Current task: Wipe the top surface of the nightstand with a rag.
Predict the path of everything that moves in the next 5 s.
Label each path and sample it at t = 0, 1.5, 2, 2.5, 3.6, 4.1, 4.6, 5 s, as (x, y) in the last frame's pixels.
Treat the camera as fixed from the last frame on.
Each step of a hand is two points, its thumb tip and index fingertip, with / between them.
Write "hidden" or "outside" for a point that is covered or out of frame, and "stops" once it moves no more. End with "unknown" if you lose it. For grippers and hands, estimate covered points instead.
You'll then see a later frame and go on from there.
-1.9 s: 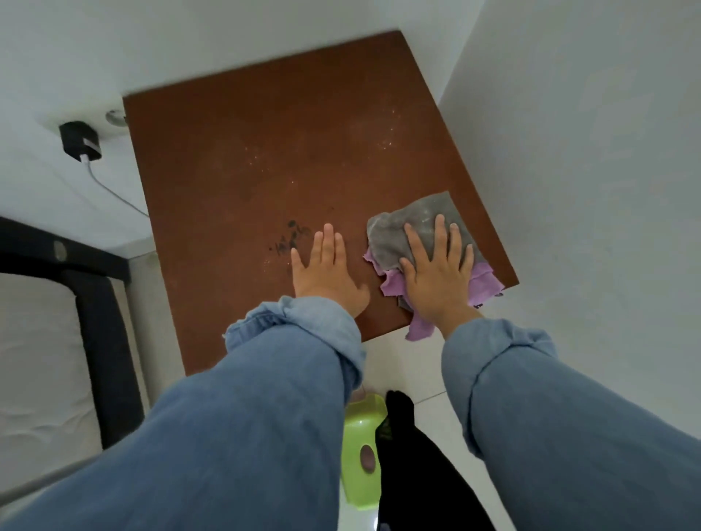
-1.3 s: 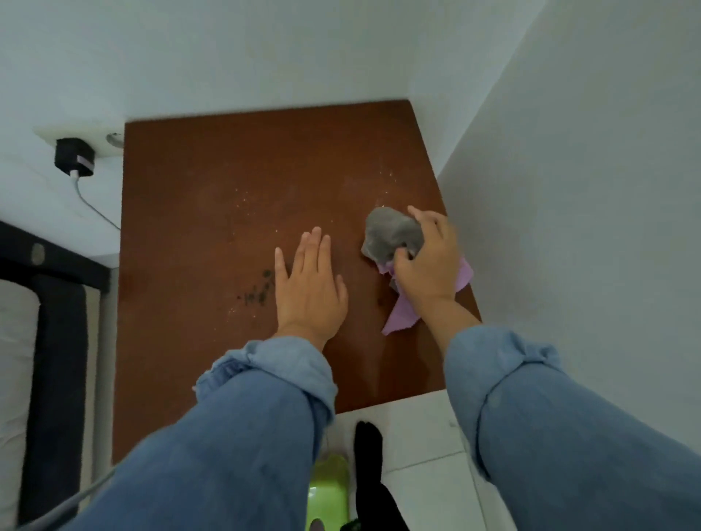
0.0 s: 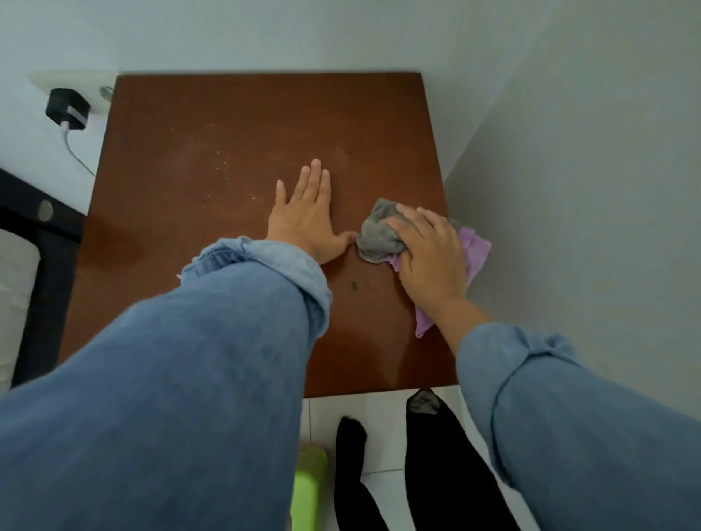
gray and purple rag: (414, 250) (438, 409) (462, 366) (365, 173) (344, 219) (341, 222) (345, 318) (351, 405)
left hand: (356, 229)/(325, 166) (333, 305)/(320, 264) (334, 306)/(321, 264) (290, 190)/(281, 157) (287, 194)/(276, 152) (283, 267)/(266, 228) (282, 281)/(269, 243) (282, 281)/(268, 243)
right hand: (406, 246)/(392, 219) (444, 400)/(412, 374) (476, 339)/(448, 306) (383, 146)/(359, 114) (327, 209)/(317, 190) (327, 211)/(313, 187) (329, 308)/(313, 271) (334, 405)/(316, 370)

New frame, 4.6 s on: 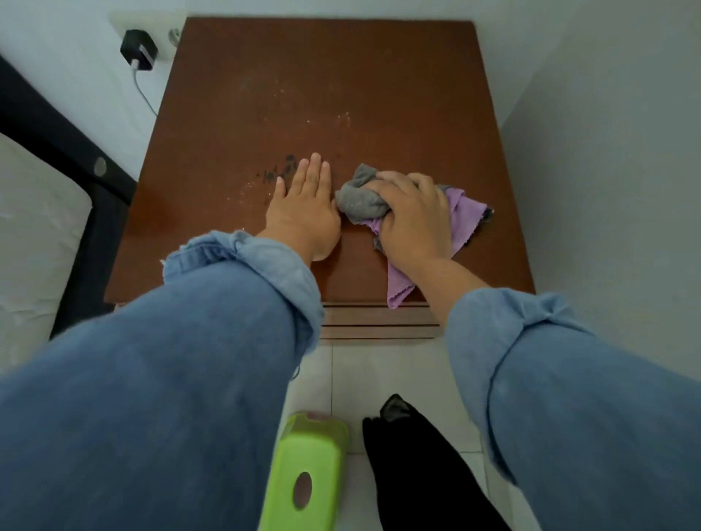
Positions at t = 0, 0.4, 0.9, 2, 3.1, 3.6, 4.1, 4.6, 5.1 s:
gray and purple rag: (400, 219) (405, 292) (428, 264) (354, 38) (340, 127) (339, 140) (328, 214) (315, 300) (274, 244)
left hand: (333, 193)/(322, 159) (334, 193)/(321, 160) (337, 196)/(324, 160) (288, 100)/(280, 68) (279, 110)/(277, 73) (277, 128)/(269, 90) (266, 191)/(266, 154) (256, 199)/(254, 163) (198, 178)/(184, 136)
right hand: (384, 207)/(366, 183) (387, 296)/(367, 271) (443, 237)/(414, 221) (353, 23)/(340, 0) (322, 120)/(308, 102) (321, 131)/(307, 109) (318, 207)/(302, 176) (303, 304)/(287, 281) (280, 220)/(260, 204)

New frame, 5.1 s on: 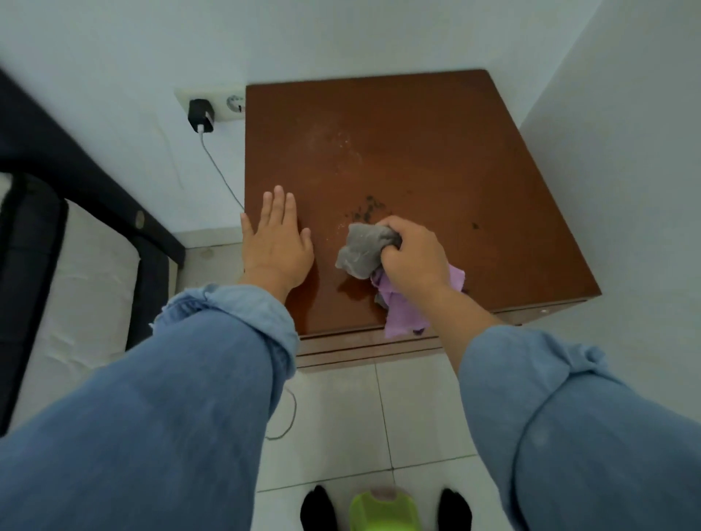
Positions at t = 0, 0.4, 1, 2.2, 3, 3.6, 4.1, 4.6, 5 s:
gray and purple rag: (389, 272) (354, 160) (348, 97) (355, 204) (361, 326) (335, 228) (285, 105) (276, 121) (288, 173)
left hand: (305, 224)/(286, 189) (297, 178)/(284, 152) (297, 173)/(287, 148) (282, 248)/(274, 215) (281, 246)/(272, 214) (273, 215)/(254, 185) (269, 184)/(253, 158) (260, 184)/(246, 159) (264, 183)/(252, 159)
right hand: (392, 251)/(373, 240) (360, 136)/(342, 122) (339, 90)/(326, 68) (340, 203)/(327, 178) (352, 333)/(331, 315) (339, 204)/(318, 186) (286, 84)/(271, 65) (271, 110)/(252, 97) (276, 161)/(262, 147)

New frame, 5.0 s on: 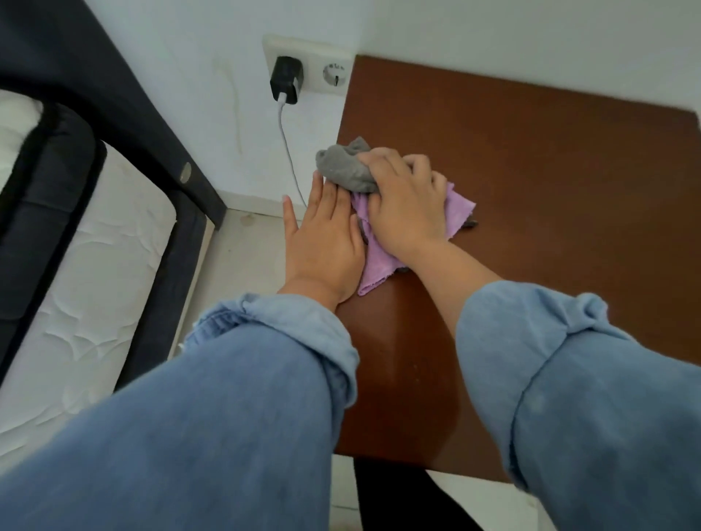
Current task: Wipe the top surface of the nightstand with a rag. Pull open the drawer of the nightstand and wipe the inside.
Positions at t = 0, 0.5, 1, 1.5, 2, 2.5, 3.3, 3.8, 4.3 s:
gray and purple rag: (383, 203) (385, 204) (375, 324) (369, 375) (360, 433) outside outside outside outside
left hand: (349, 211)/(342, 170) (319, 335)/(304, 277) (307, 322)/(295, 269) (300, 427)/(284, 354) (293, 441)/(286, 382) outside (316, 434)/(275, 407) (325, 434)/(272, 412) (317, 478)/(254, 458)
right hand: (374, 184)/(359, 157) (371, 186)/(357, 158) (358, 312)/(343, 274) (359, 363)/(339, 328) (336, 431)/(321, 396) outside outside outside outside

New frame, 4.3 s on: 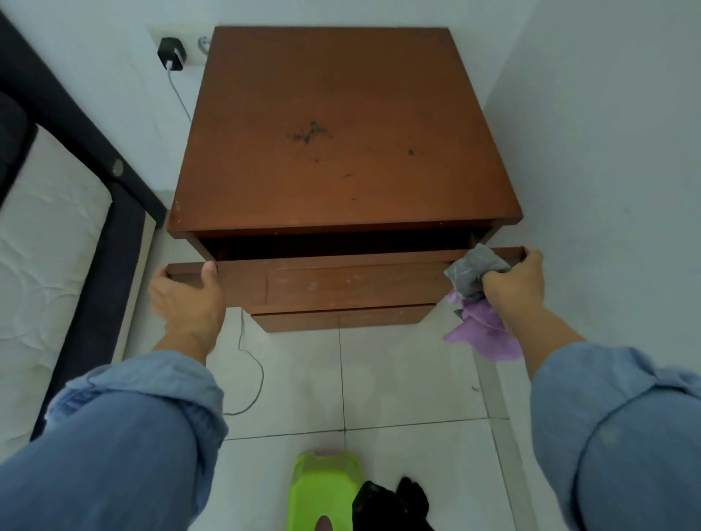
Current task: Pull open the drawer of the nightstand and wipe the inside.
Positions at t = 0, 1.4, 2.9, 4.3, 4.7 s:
gray and purple rag: (482, 298) (308, 200) (261, 251) (392, 278) (325, 279)
left hand: (210, 261)/(164, 265) (227, 253)/(190, 216) (218, 221)/(214, 230) (282, 297)/(266, 245) (205, 303)/(190, 249)
right hand: (490, 278)/(521, 244) (295, 186)/(294, 148) (267, 247)/(241, 211) (389, 287)/(379, 253) (323, 295)/(311, 261)

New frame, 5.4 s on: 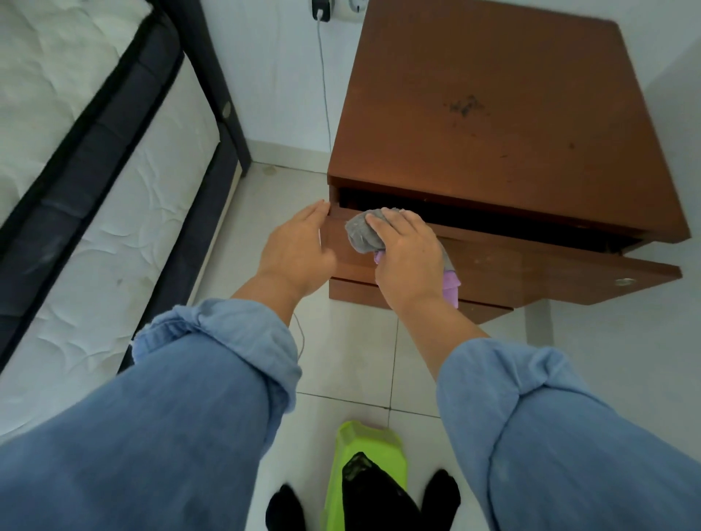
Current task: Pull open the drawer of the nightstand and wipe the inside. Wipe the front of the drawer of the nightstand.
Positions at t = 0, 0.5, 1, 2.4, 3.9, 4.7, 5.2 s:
gray and purple rag: (386, 243) (340, 272) (513, 337) (615, 245) (476, 261) (422, 254) (445, 232)
wooden drawer with lock: (480, 270) (480, 270) (474, 264) (471, 239) stops
left hand: (320, 246)/(324, 193) (321, 246)/(325, 241) (381, 282)/(367, 227) (395, 215)/(377, 171) (400, 211)/(381, 169) (387, 206)/(381, 168) (374, 209)/(384, 172)
right hand: (384, 258)/(374, 220) (340, 276)/(332, 213) (513, 328)/(563, 275) (637, 243)/(678, 221) (480, 261)/(487, 234) (417, 249)/(414, 236) (454, 228)/(458, 205)

